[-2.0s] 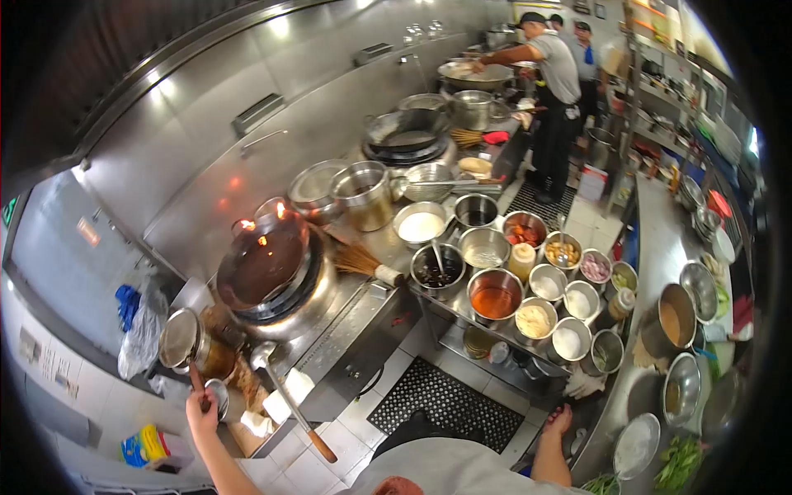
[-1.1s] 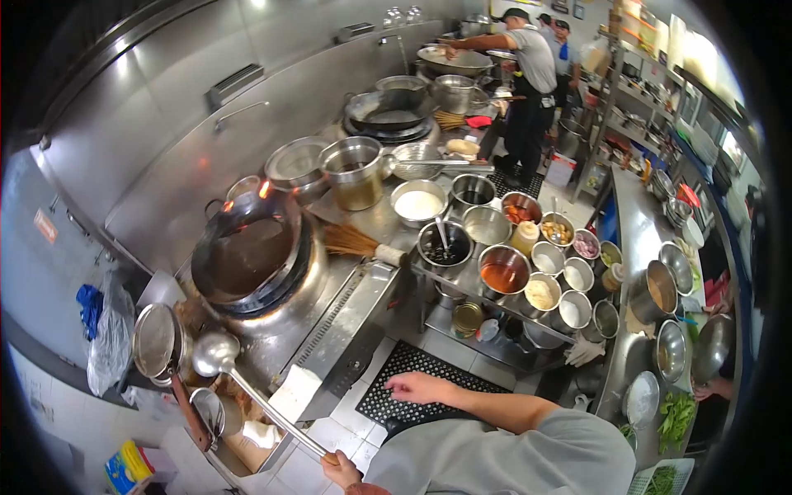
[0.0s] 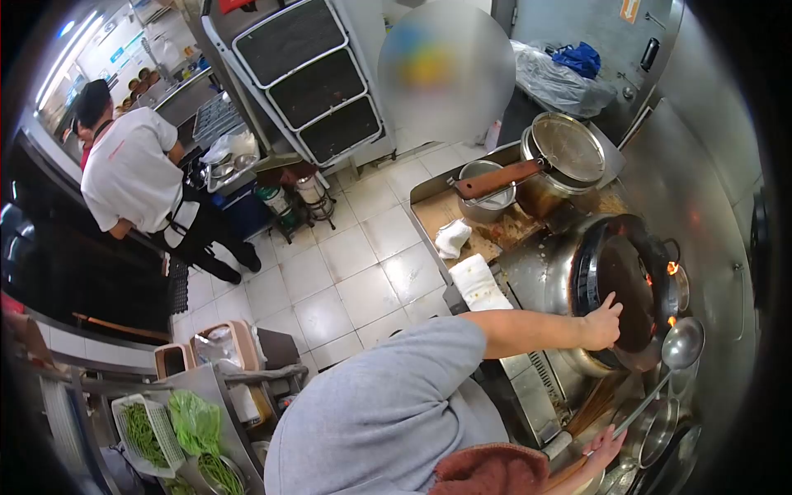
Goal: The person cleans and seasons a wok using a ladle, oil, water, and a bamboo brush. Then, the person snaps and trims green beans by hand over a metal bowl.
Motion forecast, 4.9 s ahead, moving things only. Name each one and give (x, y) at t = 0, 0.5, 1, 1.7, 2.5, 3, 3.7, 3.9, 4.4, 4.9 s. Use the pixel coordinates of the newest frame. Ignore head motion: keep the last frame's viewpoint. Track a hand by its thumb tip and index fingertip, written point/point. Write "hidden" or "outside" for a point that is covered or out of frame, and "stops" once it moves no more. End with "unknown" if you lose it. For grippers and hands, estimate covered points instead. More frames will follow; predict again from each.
long metal ladle with wooden grip: (639, 411) (630, 393) (621, 378) (652, 230) (649, 280) (634, 400) (637, 367) (654, 332) (646, 213) (612, 229)
left hand: (607, 348)/(605, 337) (509, 356)/(513, 350) (497, 366)/(506, 360) (270, 260)/(271, 312) (266, 283)/(279, 280) (493, 360)/(518, 359) (464, 228)/(473, 224) (443, 185)/(461, 184) (416, 173)/(438, 167) (449, 264)/(453, 247)
right hand: (615, 425)/(624, 417) (622, 403)/(632, 394) (633, 378)/(626, 371) (655, 214)/(630, 205) (629, 272)/(638, 261) (622, 403)/(632, 394) (650, 371)/(639, 362) (665, 333)/(653, 320) (662, 207)/(645, 201) (597, 225)/(603, 219)

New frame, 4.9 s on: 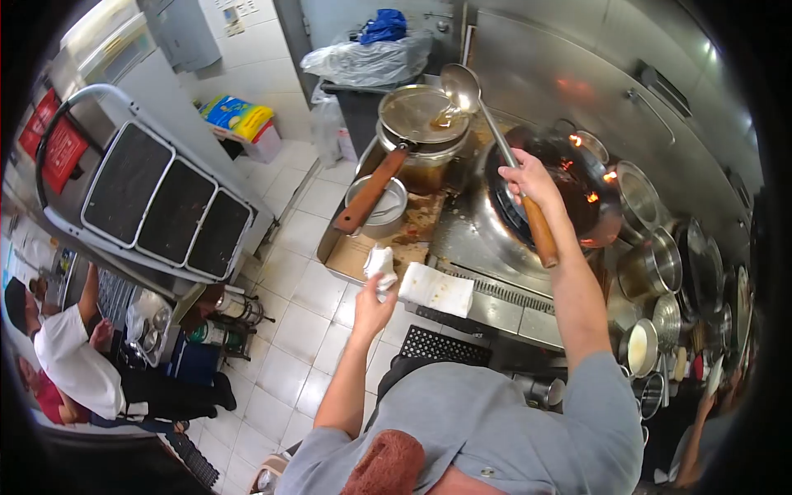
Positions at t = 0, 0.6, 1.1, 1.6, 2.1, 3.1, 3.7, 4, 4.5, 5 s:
long metal ladle with wooden grip: (509, 157) (611, 258) (603, 204) (523, 130) (560, 171) (606, 201) (510, 140) (521, 168) (609, 256) (603, 236)
crumpled white cloth: (380, 266) (380, 264) (360, 355) (356, 423) (359, 390) (361, 390) (363, 413) (362, 403) (361, 381) (363, 385)
left hand: (396, 295)/(387, 277) (395, 266)/(390, 261) (358, 348)/(375, 341) (359, 411)/(363, 413) (367, 383)/(368, 383) (372, 389)/(371, 386) (372, 410)/(374, 408) (372, 403)/(372, 399) (374, 381)/(373, 379) (376, 386)/(374, 382)
right hand: (499, 170)/(499, 160) (604, 266)/(604, 262) (614, 197)/(594, 200) (523, 119)/(510, 124) (550, 187)/(552, 165) (616, 193)/(591, 196) (507, 130)/(506, 136) (516, 189)/(515, 165) (603, 263)/(600, 257) (614, 230)/(595, 231)

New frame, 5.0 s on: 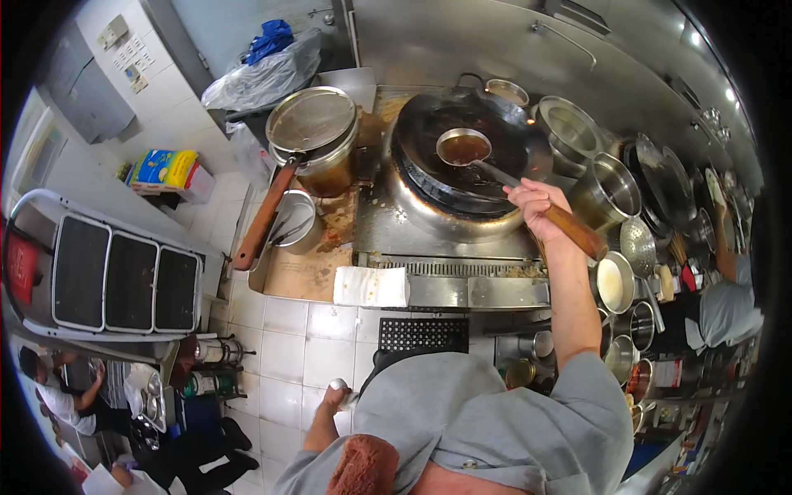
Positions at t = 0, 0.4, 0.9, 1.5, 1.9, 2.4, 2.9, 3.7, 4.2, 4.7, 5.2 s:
long metal ladle with wooden grip: (517, 187) (438, 119) (416, 144) (535, 202) (483, 137) (374, 148) (540, 188) (531, 186) (428, 102) (370, 154) (538, 226)
crumpled white cloth: (343, 392) (347, 416) (346, 411) (347, 380) (345, 394) (349, 414) (346, 406) (341, 391) (336, 398) (311, 361) (445, 216)
left hand: (352, 391)/(350, 388) (353, 411)/(352, 410) (356, 406)/(354, 404) (354, 377)/(354, 374) (351, 392)/(349, 390) (358, 417)/(361, 411) (355, 373)/(357, 370) (353, 394)/(353, 391) (342, 393)/(347, 393) (311, 357)/(322, 347) (437, 194)/(455, 202)
right hand: (528, 178)/(508, 184) (437, 105)/(411, 123) (409, 168)/(408, 138) (538, 200)/(526, 199) (490, 127)/(471, 136) (359, 163)/(362, 152) (531, 204)/(535, 190) (537, 177)/(528, 184) (437, 86)/(440, 94) (363, 181)/(368, 145) (528, 249)/(537, 220)

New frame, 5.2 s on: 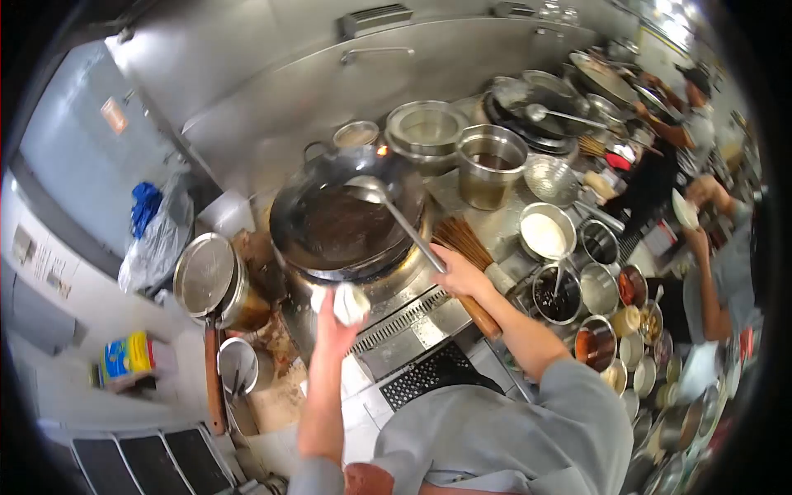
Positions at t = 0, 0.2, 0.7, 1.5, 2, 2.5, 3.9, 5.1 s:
long metal ladle with wooden grip: (429, 254) (433, 249) (442, 246) (445, 247) (400, 249) (327, 248) (239, 254) (393, 105)
large black wok: (346, 213) (346, 213) (348, 211) (349, 216) (324, 202) (271, 195) (241, 186) (277, 183)
crumpled white cloth: (344, 302) (349, 270) (356, 268) (345, 281) (303, 279) (247, 284) (221, 302) (290, 276)
left hand: (326, 289)/(345, 284) (335, 254)/(352, 254) (353, 251)/(358, 257) (349, 274)/(349, 270) (303, 268)/(304, 267) (247, 273)/(248, 271) (218, 291)/(225, 289) (292, 266)/(294, 263)
right hand: (433, 280)/(426, 248) (441, 285)/(437, 253) (458, 282)/(453, 252) (455, 295)/(456, 259) (407, 295)/(410, 255) (329, 288)/(335, 246) (249, 310)/(260, 256) (397, 129)/(391, 106)

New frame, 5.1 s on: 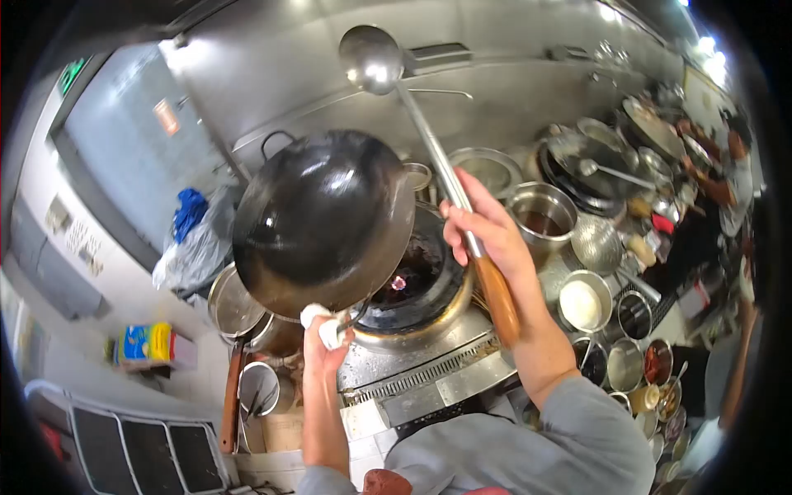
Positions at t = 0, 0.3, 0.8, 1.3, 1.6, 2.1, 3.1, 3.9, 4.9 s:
long metal ladle with wooden grip: (450, 183) (510, 215) (498, 191) (496, 251) (500, 230) (497, 191) (352, 348) (336, 452) (347, 383)
large black wok: (324, 225) (382, 265) (393, 263) (388, 259) stops
crumpled white cloth: (325, 327) (384, 351) (392, 331) (392, 369) (398, 408) (389, 462) (390, 457) outside (381, 406)
bamboo wok brush: (504, 312) (504, 312) (504, 312) (504, 312) (504, 312) (504, 312) (504, 312) (506, 313) (381, 270)
left hand: (329, 317)/(331, 315) (387, 342)/(390, 339) (390, 317)/(396, 320) (391, 358)/(404, 360) (404, 408)/(414, 396) (385, 462)/(393, 443) (411, 467)/(406, 440) outside/(353, 493) (370, 397)/(377, 386)
right hand: (452, 216)/(448, 181) (500, 238)/(499, 228) (494, 183)/(501, 189) (525, 250)/(499, 253) (517, 236)/(512, 237) (508, 182)/(504, 184) (358, 401)/(372, 358) (525, 348)/(530, 336) (414, 281)/(401, 266)

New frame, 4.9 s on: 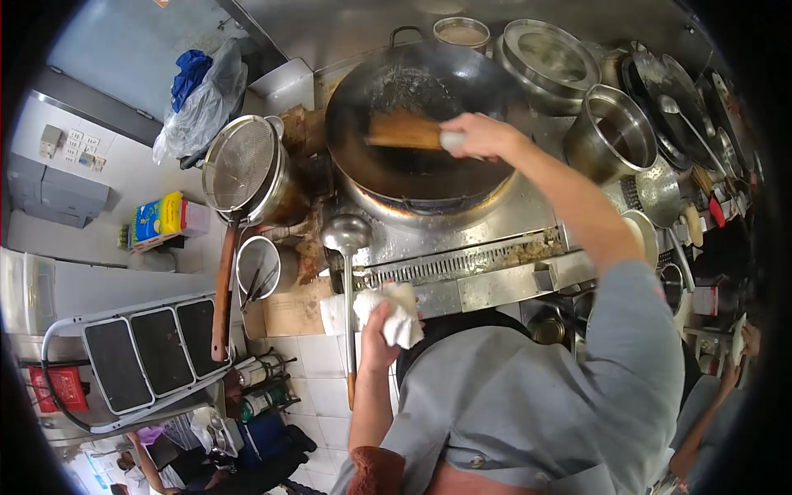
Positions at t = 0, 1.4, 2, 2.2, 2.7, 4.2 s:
large black wok: (427, 121) (427, 122) (423, 121) (429, 118) (430, 121) (378, 117)
crumpled white cloth: (392, 313) (437, 216) (437, 215) (434, 215) (431, 208) (386, 241)
bamboo wok brush: (416, 134) (479, 152) (418, 168) (517, 121) (416, 160) (586, 252)
left hand: (381, 301)/(392, 284) (436, 200)/(443, 200) (438, 199)/(445, 199) (436, 199)/(443, 198) (433, 192)/(441, 191) (392, 235)/(380, 225)
right hand: (460, 158)/(445, 134) (529, 163)/(506, 138) (473, 184)/(449, 157) (572, 129)/(547, 111) (465, 191)/(445, 162) (594, 321)/(603, 278)

